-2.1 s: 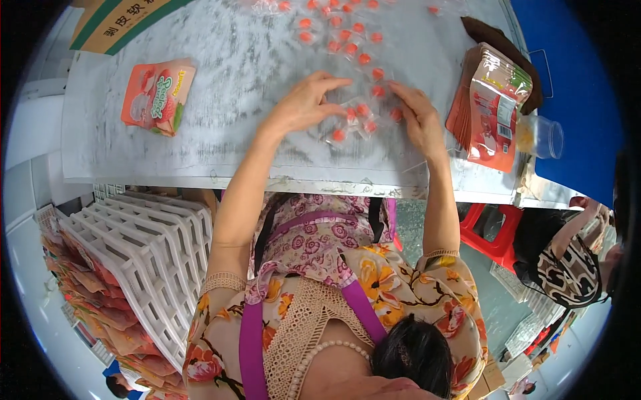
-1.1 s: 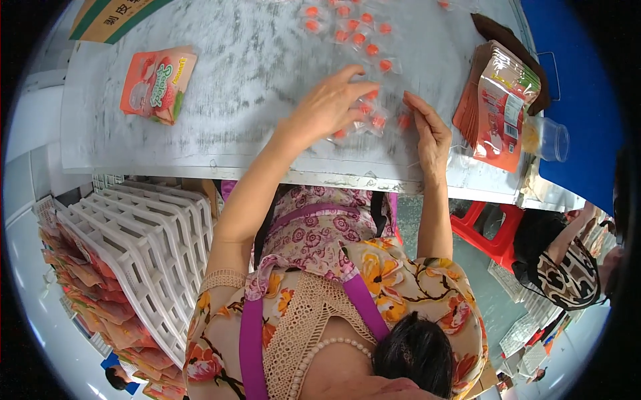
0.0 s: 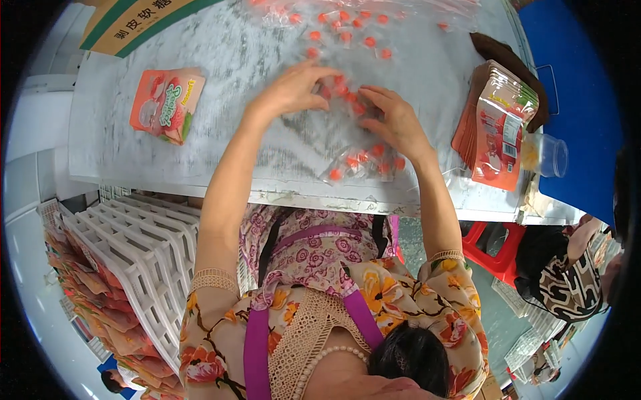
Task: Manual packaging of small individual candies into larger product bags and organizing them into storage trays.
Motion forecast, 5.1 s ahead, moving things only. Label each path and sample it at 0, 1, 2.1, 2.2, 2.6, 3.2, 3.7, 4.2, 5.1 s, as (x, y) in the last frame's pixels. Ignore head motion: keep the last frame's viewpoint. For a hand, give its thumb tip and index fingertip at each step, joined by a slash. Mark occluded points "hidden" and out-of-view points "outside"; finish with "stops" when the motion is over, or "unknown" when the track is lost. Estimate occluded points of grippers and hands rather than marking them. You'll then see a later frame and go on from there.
bunch of wrapped red candies: (366, 160) (335, 144) (341, 152) (341, 152) (341, 152) (336, 135) (336, 135) (324, 133) (308, 130)
left hand: (323, 97)/(335, 69) (297, 118)/(299, 107) (334, 51)/(340, 32) (325, 47)/(336, 31) (303, 36)/(325, 25) (317, 97)/(336, 63) (320, 130)/(308, 89) (322, 97)/(325, 83) (258, 92)/(280, 72)
right hand: (367, 121)/(363, 88) (342, 142)/(327, 103) (392, 72)/(382, 54) (389, 65)/(377, 48) (381, 66)/(370, 40) (362, 112)/(346, 71) (345, 190)/(375, 119) (313, 152)/(321, 98) (315, 143)/(292, 116)

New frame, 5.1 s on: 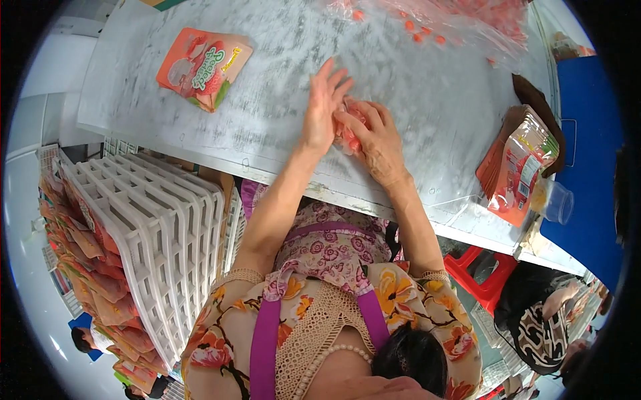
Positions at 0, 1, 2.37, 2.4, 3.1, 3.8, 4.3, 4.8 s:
bunch of wrapped red candies: (350, 127) (349, 129) (303, 112) (302, 112) (337, 92) (288, 90) (311, 80) (314, 82)
red printed candy pouch: (203, 67) (202, 65) (248, 69) (244, 73) (256, 62) (244, 65) (254, 53) (280, 48)
left hand: (315, 78)/(334, 63) (259, 75)/(253, 55) (281, 96)/(277, 98) (281, 96)/(277, 97) (277, 84)/(275, 77) (268, 77)/(266, 76) (295, 77)/(293, 74) (301, 70)/(301, 69)
right hand: (353, 142)/(340, 111) (343, 132)/(337, 116) (307, 122)/(302, 105) (306, 121)/(301, 104) (324, 105)/(316, 90) (292, 91)/(292, 80) (292, 79)/(293, 81) (318, 67)/(311, 62)

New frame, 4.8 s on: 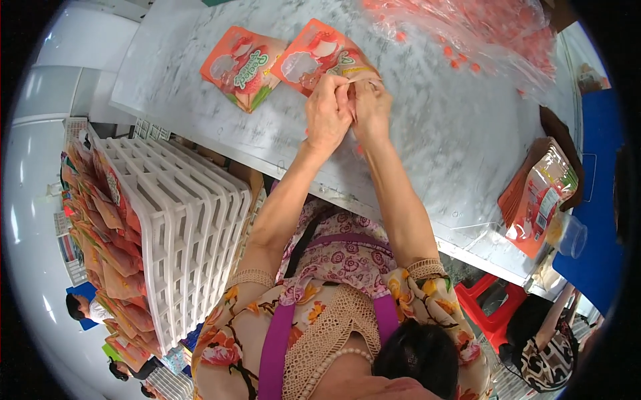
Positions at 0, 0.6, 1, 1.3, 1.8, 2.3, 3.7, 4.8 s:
bunch of wrapped red candies: (353, 97) (348, 91) (345, 73) (342, 57) (282, 37) (313, 87) (358, 97) hidden
red printed candy pouch: (322, 60) (320, 61) (332, 63) (340, 49) (276, 47) (315, 86) (354, 112) (337, 134)
left hand: (343, 84)/(342, 82) (324, 71)/(325, 67) (340, 72)/(340, 68) (333, 44)/(332, 42) (240, 21)/(242, 20) (286, 69)/(286, 71) (321, 97)/(324, 89) (328, 126)/(331, 106)
right hand: (358, 82)/(351, 77) (349, 75)/(340, 62) (344, 81)/(339, 83) (350, 73)/(342, 43) (316, 138)/(327, 107) (410, 22)/(398, 25) (398, 106)/(397, 101) (394, 115)/(402, 98)

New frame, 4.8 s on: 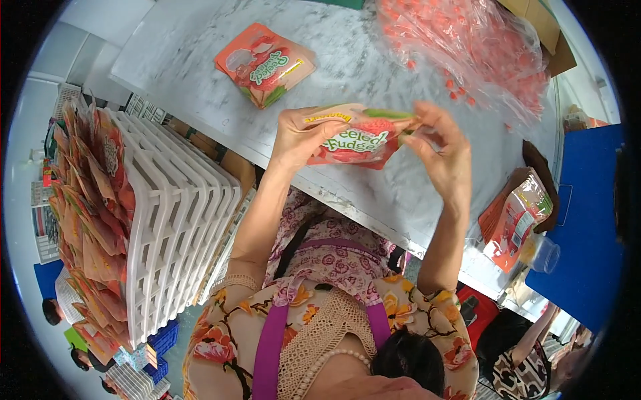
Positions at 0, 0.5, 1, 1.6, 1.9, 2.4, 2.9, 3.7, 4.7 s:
red printed candy pouch: (354, 137) (351, 150) (352, 151) (309, 148) (229, 147) (50, 63) (35, 180) hidden hidden
left hand: (347, 128)/(351, 111) (352, 131)/(354, 125) (353, 132)/(353, 127) (298, 131)/(297, 124) (205, 127)/(203, 120) (60, 204)/(51, 202) (64, 217)/(70, 223) (77, 226)/(73, 221) (266, 86)/(260, 75)
right hand: (407, 128)/(416, 115) (370, 132)/(390, 122) (369, 129)/(376, 117) (343, 130)/(365, 106) (262, 114)/(293, 73) unknown

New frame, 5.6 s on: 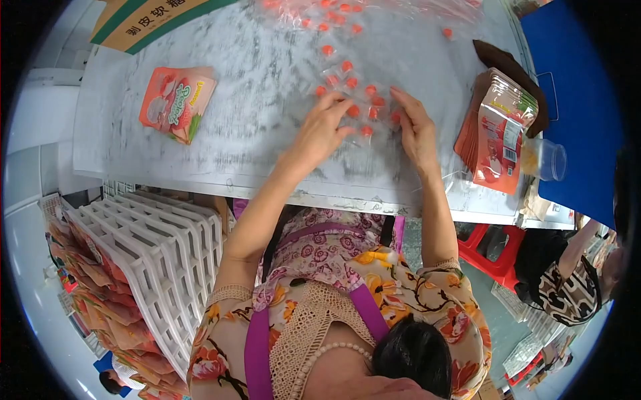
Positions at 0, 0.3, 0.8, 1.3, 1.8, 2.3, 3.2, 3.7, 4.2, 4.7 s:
bunch of wrapped red candies: (364, 103) (366, 111) (378, 145) (380, 150) (362, 126) (347, 134) (352, 149) stops
left hand: (349, 129)/(348, 101) (359, 138)/(359, 97) (358, 169)/(363, 126) (367, 169)/(375, 129) (309, 85)/(309, 65) (316, 105)/(322, 91) (309, 30)/(326, 16) (317, 36)/(330, 30) (293, 37)/(303, 29) (299, 57)/(316, 40)
right hand: (401, 111)/(393, 92) (386, 108)/(372, 90) (429, 141)/(422, 125) (415, 145)/(406, 128) (369, 76)/(349, 63) (357, 111)/(339, 97) (368, 21)/(352, 8) (368, 35)/(349, 27) (372, 43)/(354, 35) (362, 78)/(354, 39)

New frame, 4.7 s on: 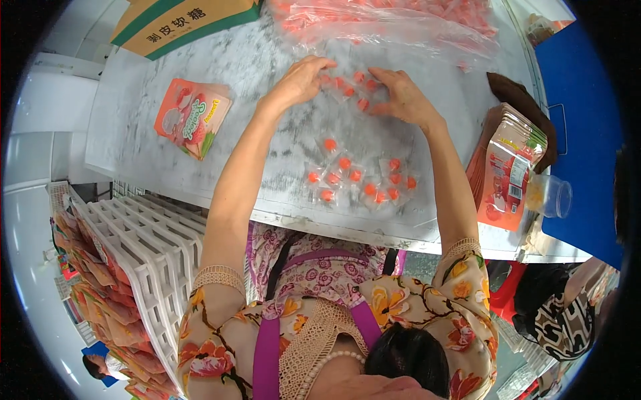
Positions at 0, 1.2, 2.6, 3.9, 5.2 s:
red printed candy pouch: (192, 117) (192, 117) (192, 117) (219, 123) (233, 121)
bunch of wrapped red candies: (361, 179) (350, 174) hidden (332, 125) (294, 135)
left hand: (316, 82)/(334, 66) (355, 146)/(355, 127) (340, 120)/(320, 97) (244, 141)/(238, 145) (270, 133)/(268, 132)
right hand: (376, 108)/(371, 68) (338, 206)/(369, 138) (324, 152)/(324, 120) (322, 122)/(319, 107) (277, 133)/(277, 126)

